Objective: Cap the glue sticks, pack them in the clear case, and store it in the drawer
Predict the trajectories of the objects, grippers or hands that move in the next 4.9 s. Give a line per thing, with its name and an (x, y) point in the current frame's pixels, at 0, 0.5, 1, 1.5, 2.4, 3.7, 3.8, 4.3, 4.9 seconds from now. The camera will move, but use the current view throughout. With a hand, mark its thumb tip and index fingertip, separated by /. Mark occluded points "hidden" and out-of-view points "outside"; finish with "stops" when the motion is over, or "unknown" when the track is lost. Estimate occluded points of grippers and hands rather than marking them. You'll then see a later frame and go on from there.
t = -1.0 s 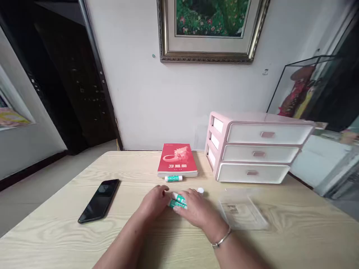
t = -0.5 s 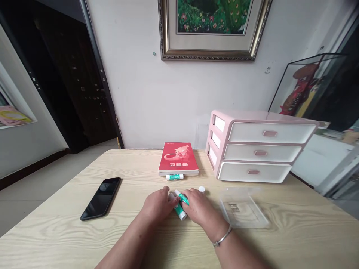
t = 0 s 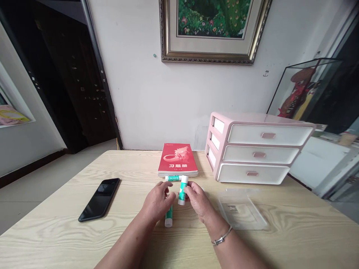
green and white glue stick: (183, 191) (178, 189) (184, 200) (182, 204) (180, 204) (172, 185) stops
white glue stick cap: (185, 179) (182, 187) hidden hidden hidden (193, 197) (194, 198) (193, 200) hidden
left hand: (171, 193)/(173, 186) (174, 196)/(178, 190) (180, 204)/(181, 204) (188, 209)/(183, 212) (188, 213)/(186, 213) (171, 189)/(174, 181) (173, 188)/(176, 181) (169, 186)/(174, 179) (174, 206)/(167, 206)
right hand: (184, 186)/(182, 185) (183, 185)/(181, 187) (186, 188)/(183, 190) (188, 191)/(181, 191) (189, 190)/(183, 191) (195, 199)/(190, 196) (197, 200)/(190, 198) (198, 200)/(189, 198) (191, 195)/(191, 190)

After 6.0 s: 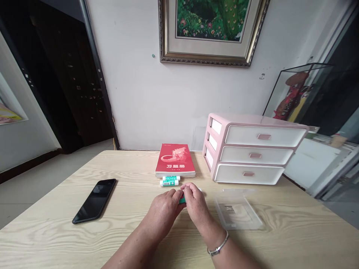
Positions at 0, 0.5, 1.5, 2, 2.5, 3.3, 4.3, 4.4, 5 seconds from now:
green and white glue stick: (182, 200) (179, 203) (173, 193) (173, 192) (173, 186) stops
white glue stick cap: hidden hidden (191, 187) (190, 194) stops
left hand: (183, 203)/(183, 197) (186, 207)/(184, 206) (172, 197)/(175, 191) (169, 195)/(172, 184) (160, 183)/(161, 182) (149, 166)/(149, 204) (148, 160)/(150, 201) stops
right hand: (187, 186)/(181, 189) (185, 191)/(179, 193) (190, 188)/(188, 182) (190, 196)/(185, 190) (202, 175)/(197, 180) (207, 166)/(207, 198) (199, 162)/(200, 197) (199, 164)/(200, 198) (202, 161)/(202, 197)

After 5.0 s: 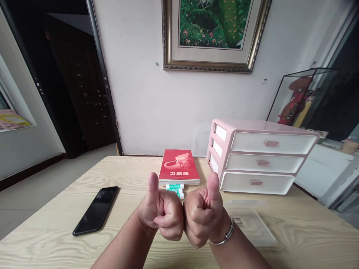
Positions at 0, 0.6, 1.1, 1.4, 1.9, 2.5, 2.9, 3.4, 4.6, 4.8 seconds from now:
green and white glue stick: (179, 196) (179, 196) (179, 196) (179, 196) (179, 196) (177, 197) (178, 199) (181, 205) (182, 210) (183, 210)
white glue stick cap: hidden hidden hidden hidden hidden (201, 210) (202, 212) (197, 200) (190, 206) (192, 207)
left hand: (153, 171)/(156, 216) (138, 167)/(146, 212) (143, 167)/(149, 214) (145, 169)/(151, 213) (141, 174)/(147, 224) (176, 205)/(177, 195) (178, 203)/(177, 198) (185, 208)/(184, 206) (185, 215)/(187, 213) (186, 216)/(188, 213)
right hand: (208, 170)/(211, 211) (222, 165)/(222, 202) (215, 165)/(216, 200) (216, 166)/(216, 204) (215, 169)/(214, 210) (199, 211)/(202, 207) (200, 212)/(201, 212) (200, 197)/(198, 197) (191, 209)/(189, 203) (191, 206)/(190, 206)

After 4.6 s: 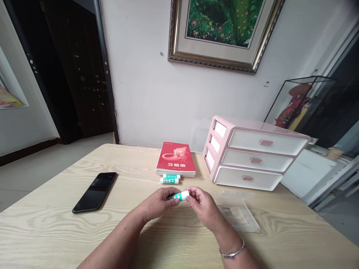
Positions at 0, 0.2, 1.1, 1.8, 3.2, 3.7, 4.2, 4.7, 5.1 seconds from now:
green and white glue stick: (178, 197) (179, 197) (179, 197) (180, 197) (164, 195) (177, 199) (222, 203) (225, 208) (228, 211)
white glue stick cap: (186, 194) (187, 195) (187, 195) (187, 195) (166, 187) (180, 188) (213, 198) (218, 205) (222, 209)
left hand: (181, 200)/(183, 200) (182, 201)/(183, 200) (181, 201)/(183, 200) (181, 202)/(181, 202) (167, 181)/(166, 198) (178, 187)/(182, 195) (181, 190)/(185, 183) (179, 188)/(181, 192) (175, 191)/(177, 191)
right hand: (187, 196)/(184, 191) (187, 193)/(186, 194) (187, 196)/(185, 190) (186, 195)/(185, 194) (192, 190)/(187, 198) (179, 201)/(178, 191) (220, 208)/(216, 197) unknown

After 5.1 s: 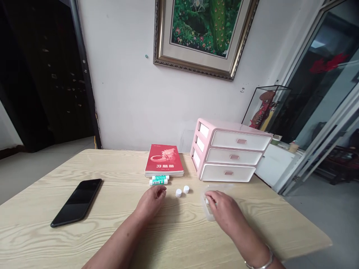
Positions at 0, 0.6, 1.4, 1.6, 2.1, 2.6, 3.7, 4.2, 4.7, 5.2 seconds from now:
green and white glue stick: (159, 182) (160, 182) (163, 190) (160, 187) (162, 190) (163, 190) (163, 194) (163, 194) (164, 193) (165, 191)
white glue stick cap: (179, 193) (177, 194) (174, 175) (176, 178) (175, 178) (172, 180) (170, 187) stops
left hand: (165, 191)/(166, 190) (157, 192)/(162, 179) (162, 193)/(162, 191) (162, 189)/(163, 187) (166, 187)/(167, 188) (166, 189)/(169, 191) (167, 192)/(168, 197) (167, 192)/(168, 197) (168, 192)/(168, 199) (171, 193)/(172, 193)
right hand: (210, 197)/(205, 197) (181, 198)/(175, 191) (174, 174)/(175, 171) (176, 176)/(176, 173) (177, 177)/(175, 173) (176, 179)/(172, 175) (173, 183)/(170, 180) (172, 184)/(170, 183) (171, 184)/(170, 186) (170, 183)/(169, 187)

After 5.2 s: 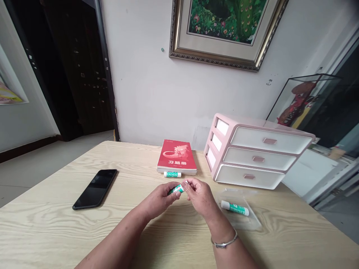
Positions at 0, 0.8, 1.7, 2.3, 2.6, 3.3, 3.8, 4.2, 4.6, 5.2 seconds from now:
green and white glue stick: (177, 190) (176, 189) (176, 190) (166, 192) (162, 191) (167, 188) (189, 190) (237, 210) (236, 216) (242, 221)
white glue stick cap: (183, 185) (183, 184) (183, 186) (170, 181) (165, 181) (169, 177) (188, 182) (229, 207) (228, 213) (231, 219)
left hand: (183, 193)/(184, 193) (181, 191)/(181, 197) (181, 194)/(181, 189) (167, 176)/(172, 193) (165, 176)/(166, 194) (165, 173)/(174, 187) (175, 182)/(175, 170) (174, 182)/(176, 173) (172, 181)/(175, 176) (166, 186)/(168, 174)
right hand: (183, 182)/(181, 186) (184, 182)/(180, 180) (181, 181)/(182, 187) (187, 179)/(181, 183) (186, 179)/(180, 185) (177, 186)/(174, 185) (188, 192)/(187, 181) (240, 215)/(232, 207) (240, 214)/(234, 209) (199, 196)/(196, 185)

